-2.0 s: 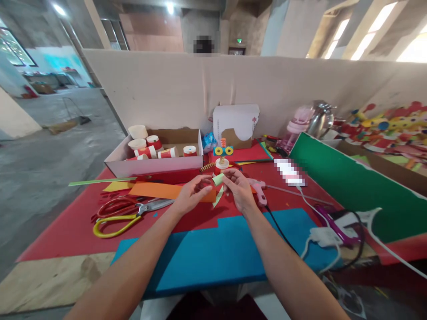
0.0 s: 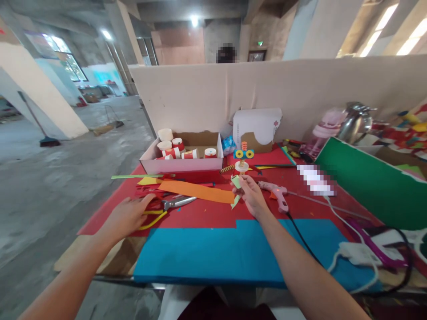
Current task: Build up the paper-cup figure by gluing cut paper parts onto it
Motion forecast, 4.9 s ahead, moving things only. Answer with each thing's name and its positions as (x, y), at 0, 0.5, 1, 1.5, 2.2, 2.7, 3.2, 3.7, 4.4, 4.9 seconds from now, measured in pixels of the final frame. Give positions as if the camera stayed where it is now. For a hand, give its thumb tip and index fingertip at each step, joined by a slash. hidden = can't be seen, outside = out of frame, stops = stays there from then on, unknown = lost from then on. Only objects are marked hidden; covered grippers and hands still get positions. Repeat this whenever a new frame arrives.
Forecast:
small light-green paper roll: (237, 182) (252, 175) (251, 174) stops
yellow and red handled scissors: (165, 205) (212, 186) (219, 185) (224, 189) stops
right hand: (238, 179)/(237, 180) (253, 175)/(255, 172) (255, 173)/(253, 171) (252, 175)/(252, 173) (249, 177)/(248, 172) (249, 175)/(249, 172) (251, 174)/(251, 170) (250, 176)/(250, 171) stops

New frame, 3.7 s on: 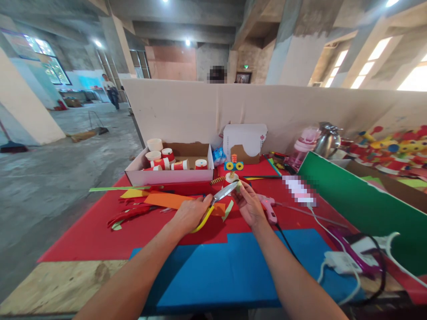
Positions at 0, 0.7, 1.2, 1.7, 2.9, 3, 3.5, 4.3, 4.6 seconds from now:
left hand: (207, 208)/(209, 201) (208, 208)/(209, 203) (207, 208)/(209, 203) (207, 209)/(214, 200) (207, 206)/(214, 196) (208, 206)/(214, 196) (202, 206)/(211, 191) (201, 208)/(210, 196) (203, 208)/(211, 197)

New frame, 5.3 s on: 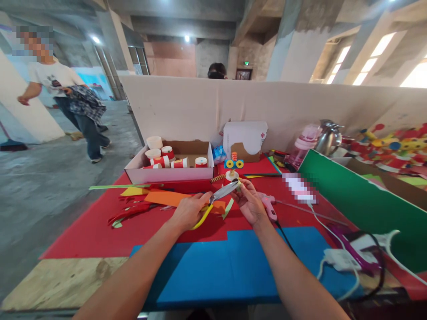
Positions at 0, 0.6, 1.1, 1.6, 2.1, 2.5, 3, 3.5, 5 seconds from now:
small light-green paper roll: (239, 186) (239, 185) (238, 186) (237, 186) (237, 187) (238, 186) (245, 182) (245, 182) (230, 194)
yellow and red handled scissors: (213, 197) (213, 197) (213, 197) (213, 196) (213, 197) (214, 198) (200, 232) (183, 234) (183, 233)
decorated paper-cup figure: (232, 173) (232, 173) (232, 173) (232, 173) (232, 173) (232, 173) (232, 173) (232, 173) (193, 170)
left hand: (205, 206)/(212, 196) (205, 206)/(212, 195) (205, 206)/(212, 196) (206, 206)/(212, 198) (207, 206)/(212, 198) (208, 206)/(211, 200) (195, 239)/(202, 231) (172, 235)/(188, 221) (185, 168)/(187, 167)
right hand: (242, 186)/(243, 181) (241, 185)/(244, 182) (239, 186)/(241, 183) (239, 186)/(241, 183) (239, 186)/(242, 183) (239, 185)/(243, 182) (251, 179)/(248, 177) (247, 182)/(247, 179) (226, 199)/(229, 193)

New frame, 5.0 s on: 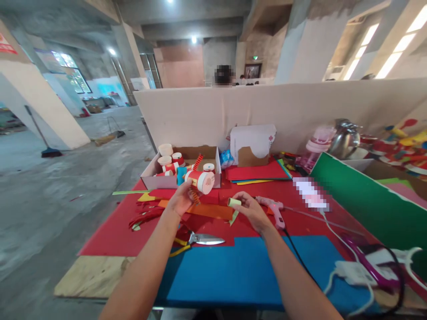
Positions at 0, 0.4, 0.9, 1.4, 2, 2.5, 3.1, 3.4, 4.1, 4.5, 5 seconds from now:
small light-green paper roll: (234, 204) (228, 201) (225, 202) stops
decorated paper-cup figure: (199, 180) (190, 180) (191, 181) (193, 183) (198, 184) stops
pink hot glue gun: (274, 207) (274, 207) (274, 207) (276, 202) (261, 186) (235, 193) stops
left hand: (193, 177)/(195, 175) (181, 177)/(188, 174) (183, 178)/(189, 176) (187, 179)/(190, 181) (190, 181)/(195, 184) (191, 182)/(194, 187) (191, 181)/(191, 191) (192, 181)/(193, 190) (192, 181)/(196, 188) (192, 182)/(196, 187) (192, 182)/(193, 190)
right hand: (232, 207)/(234, 201) (229, 203)/(228, 199) (275, 196)/(277, 201) (274, 210)/(277, 208) (262, 192)/(256, 200) (231, 202)/(233, 211) (229, 201)/(230, 202) (229, 200)/(232, 204) stops

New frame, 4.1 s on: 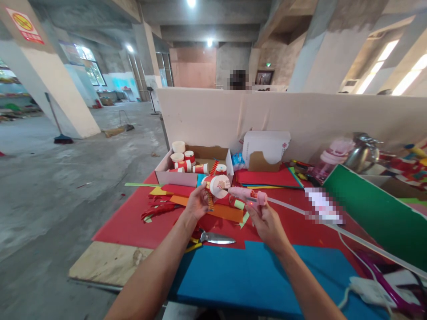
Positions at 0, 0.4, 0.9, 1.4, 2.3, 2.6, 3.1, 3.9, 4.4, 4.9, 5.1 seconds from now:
right hand: (247, 204)/(248, 207) (248, 202)/(249, 205) (249, 203)/(250, 208) (248, 200)/(248, 204) (247, 201)/(248, 205) (246, 206)/(248, 212) (247, 207)/(248, 212) (248, 207)/(250, 214) (248, 207)/(252, 215) (250, 205)/(251, 209) (250, 203)/(249, 204)

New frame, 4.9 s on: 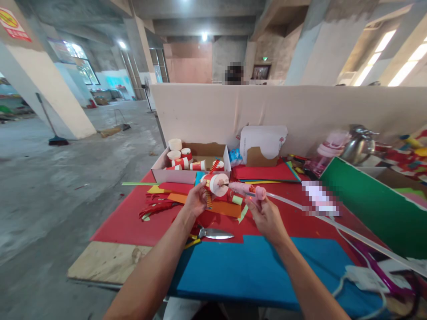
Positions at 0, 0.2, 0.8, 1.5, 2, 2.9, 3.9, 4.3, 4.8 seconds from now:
pink hot glue gun: (250, 190) (250, 189) (249, 190) (250, 192) (248, 194) (248, 193) (272, 195) (265, 196) (265, 201)
right hand: (248, 200)/(248, 204) (247, 198)/(247, 199) (247, 198)/(248, 202) (247, 200)/(249, 204) (246, 201)/(246, 205) (244, 202)/(246, 205) (263, 194)/(264, 202) (260, 198)/(263, 208) (262, 200)/(264, 211)

